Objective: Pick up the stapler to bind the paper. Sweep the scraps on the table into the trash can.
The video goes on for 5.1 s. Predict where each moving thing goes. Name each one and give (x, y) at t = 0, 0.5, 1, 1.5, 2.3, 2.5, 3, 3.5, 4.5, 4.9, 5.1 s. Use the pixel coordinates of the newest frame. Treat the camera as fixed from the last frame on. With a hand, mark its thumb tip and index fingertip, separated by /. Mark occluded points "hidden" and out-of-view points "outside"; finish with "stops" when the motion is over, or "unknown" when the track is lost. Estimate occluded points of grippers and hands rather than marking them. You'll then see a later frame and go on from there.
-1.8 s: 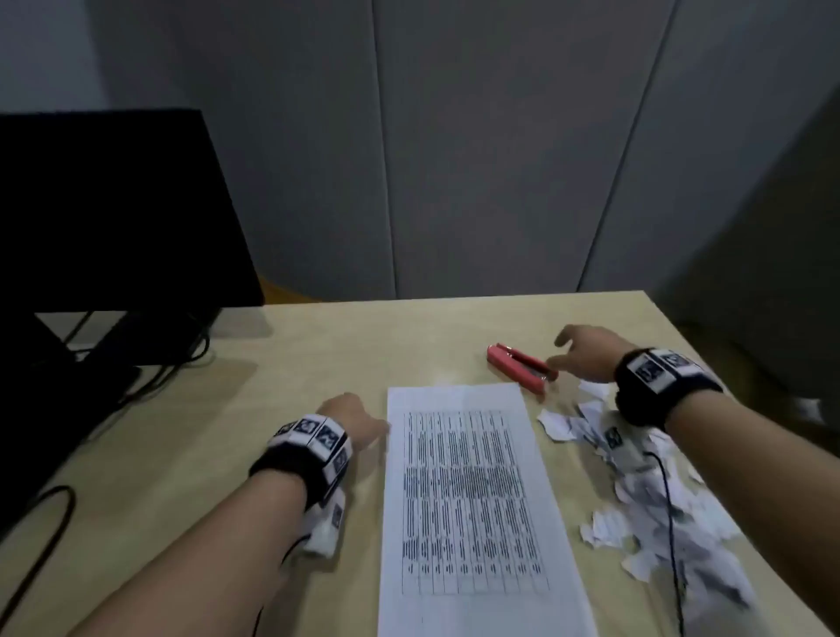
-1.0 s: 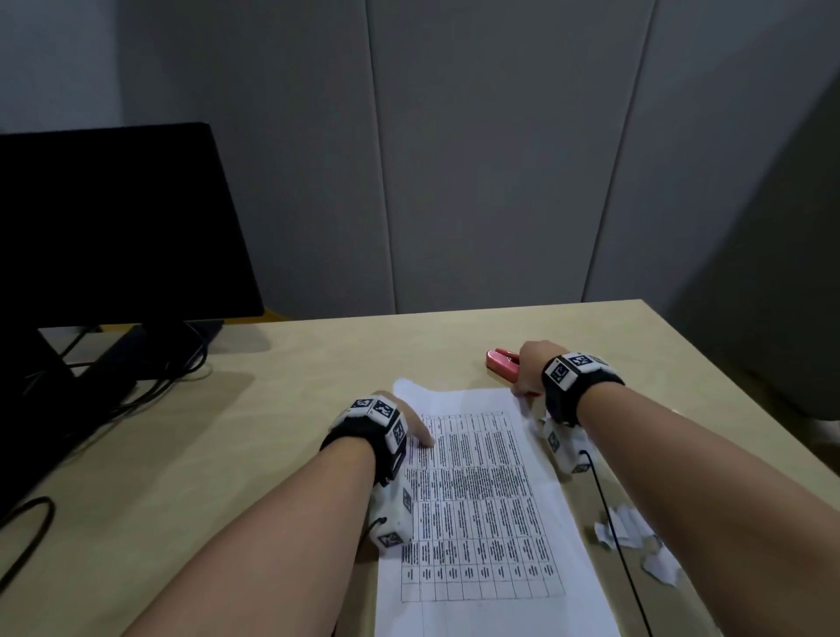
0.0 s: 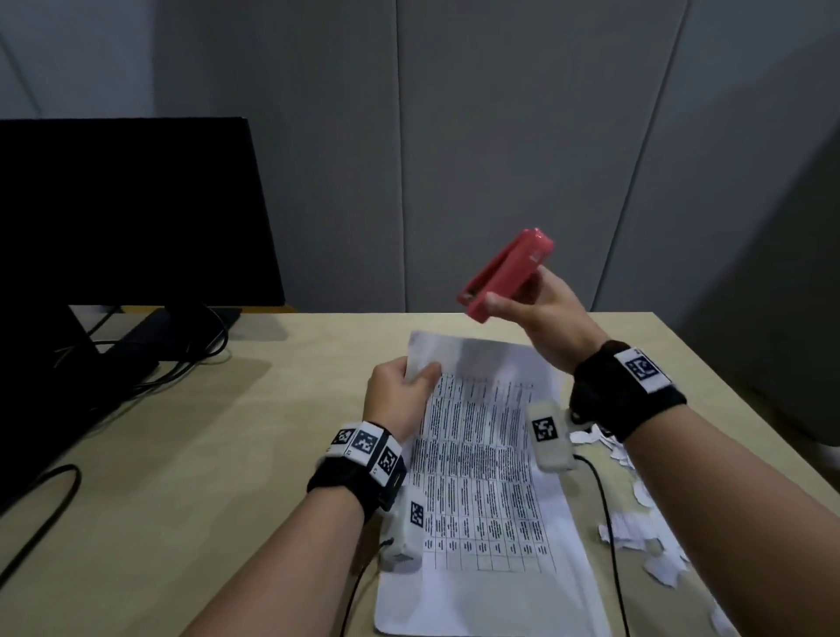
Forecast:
red stapler: (507, 274) (458, 267) (451, 265) (525, 324) (532, 381) stops
stack of printed paper sheets: (482, 475) (481, 459) (479, 465) (448, 480) (442, 498) stops
pile of torn white paper scraps: (643, 512) (643, 512) (643, 512) (643, 512) (643, 512) (643, 512) (643, 512) (643, 512) (706, 519) (736, 543) (699, 508)
left hand: (437, 364)/(439, 379) (448, 335)/(446, 361) (449, 334)/(446, 356) (401, 373)/(389, 381) (554, 460)/(526, 427) (628, 606)/(571, 571) (613, 586)/(556, 536) (625, 596)/(573, 537) outside outside (697, 576)/(651, 538)
right hand: (482, 301)/(487, 278) (444, 300)/(442, 277) (435, 301)/(436, 280) (511, 342)/(526, 345) (671, 408)/(664, 421) outside outside outside outside outside outside

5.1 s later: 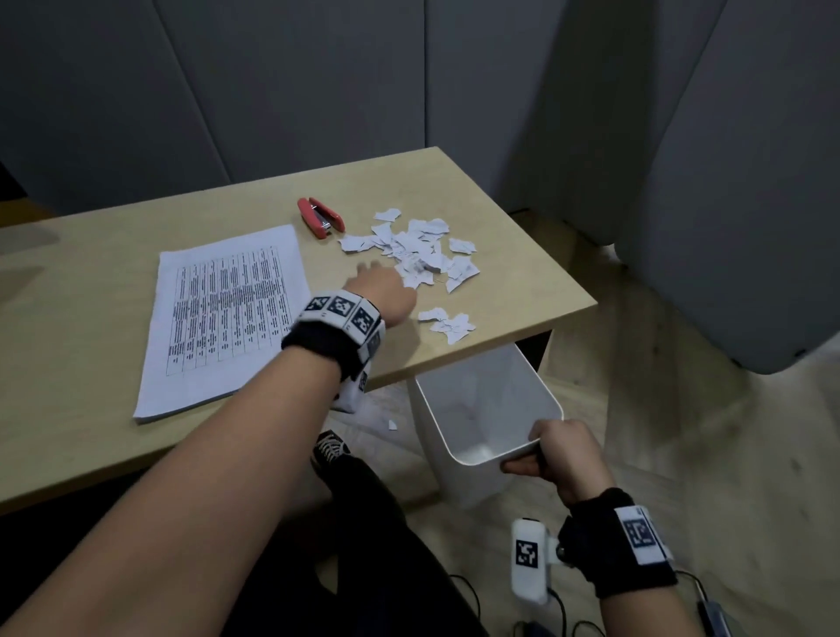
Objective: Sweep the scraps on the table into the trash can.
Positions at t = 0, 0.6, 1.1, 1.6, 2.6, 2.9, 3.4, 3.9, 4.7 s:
white plastic trash can: (483, 411) (494, 416) (484, 410) (489, 412) (520, 418) (495, 410) (492, 409) (495, 412) (496, 416)
pile of torn white paper scraps: (420, 259) (417, 255) (415, 239) (418, 250) (410, 236) (410, 236) (423, 253) (444, 275) (443, 269)
left hand: (402, 292)/(389, 288) (465, 370)/(464, 339) (464, 267)/(458, 259) (483, 328)/(475, 327) (504, 377)/(512, 342) (445, 275)/(445, 251) (435, 296)/(427, 304) (424, 284)/(426, 286) (475, 338)/(480, 332)
right hand: (535, 445)/(522, 440) (536, 443)/(526, 444) (539, 441)/(527, 441) (541, 445)/(530, 442) (547, 448)/(535, 441) (551, 442)/(539, 439) (547, 437)/(539, 438) (552, 444)/(541, 440) (551, 445)/(541, 446)

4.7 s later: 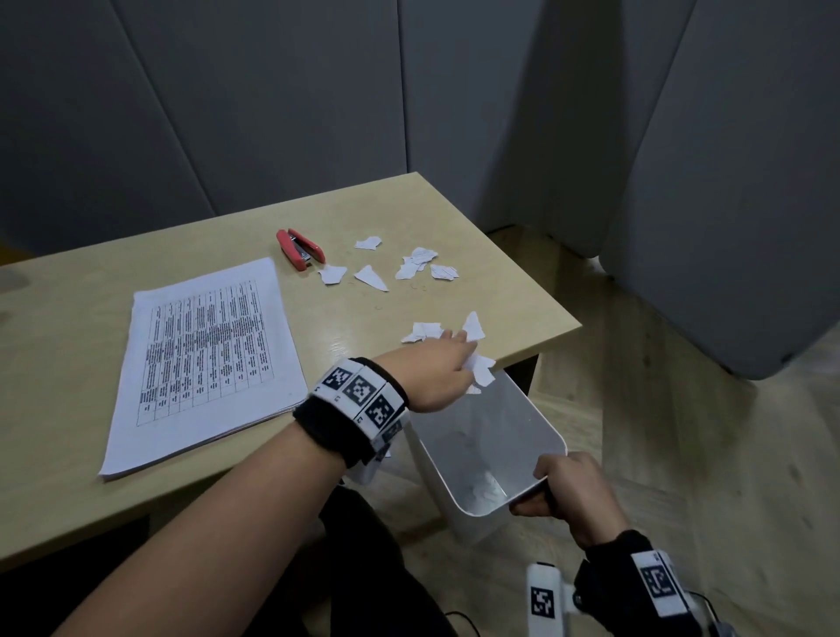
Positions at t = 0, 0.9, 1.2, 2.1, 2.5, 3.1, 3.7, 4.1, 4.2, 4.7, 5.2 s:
white plastic trash can: (486, 449) (504, 450) (485, 439) (498, 434) (488, 437) (475, 439) (480, 439) (484, 438) (485, 437) (493, 434) (501, 438)
pile of torn white paper scraps: (423, 302) (396, 265) (396, 265) (429, 292) (431, 290) (424, 305) (439, 316) (449, 309) (448, 313) (479, 338) (435, 332)
left hand: (459, 371)/(464, 362) (494, 397)/(503, 360) (453, 301)/(454, 297) (380, 235)/(373, 228) (392, 282)/(386, 276) (357, 302)/(350, 312) (350, 333)/(348, 347) (431, 304)/(431, 284) (439, 287)/(445, 268) (470, 319)/(479, 312) (495, 378)/(493, 374)
right hand: (543, 478)/(533, 479) (542, 475)/(531, 474) (543, 470)/(531, 467) (551, 466)/(539, 466) (540, 465)/(527, 463) (529, 464)/(521, 462) (538, 465)/(532, 463) (538, 464)/(530, 459) (541, 464)/(534, 458) stops

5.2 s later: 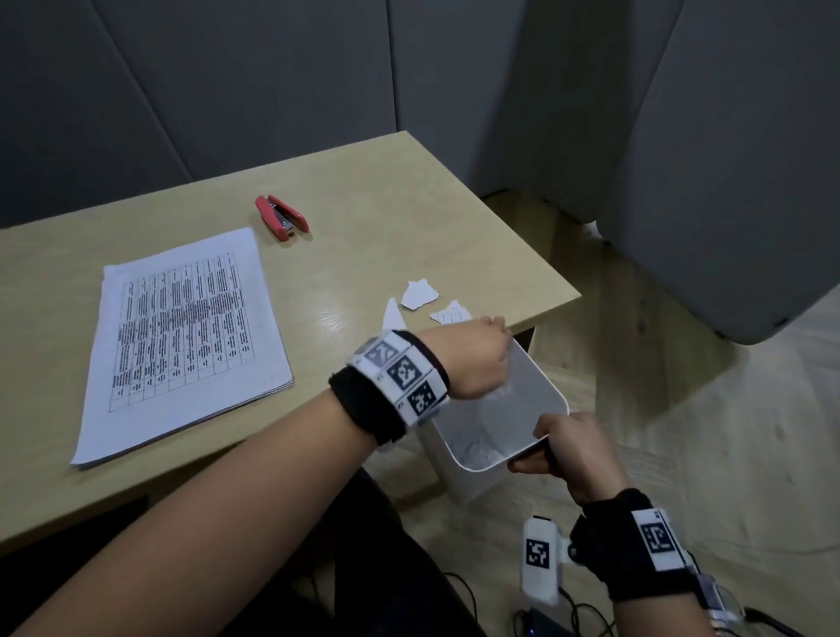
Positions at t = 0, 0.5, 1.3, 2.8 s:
white plastic trash can: (496, 414) (479, 412) (501, 425) hidden
pile of torn white paper scraps: (427, 307) (428, 310) (509, 371) hidden
left hand: (490, 354)/(489, 348) (391, 312)/(392, 304) (499, 382)/(503, 344) unknown

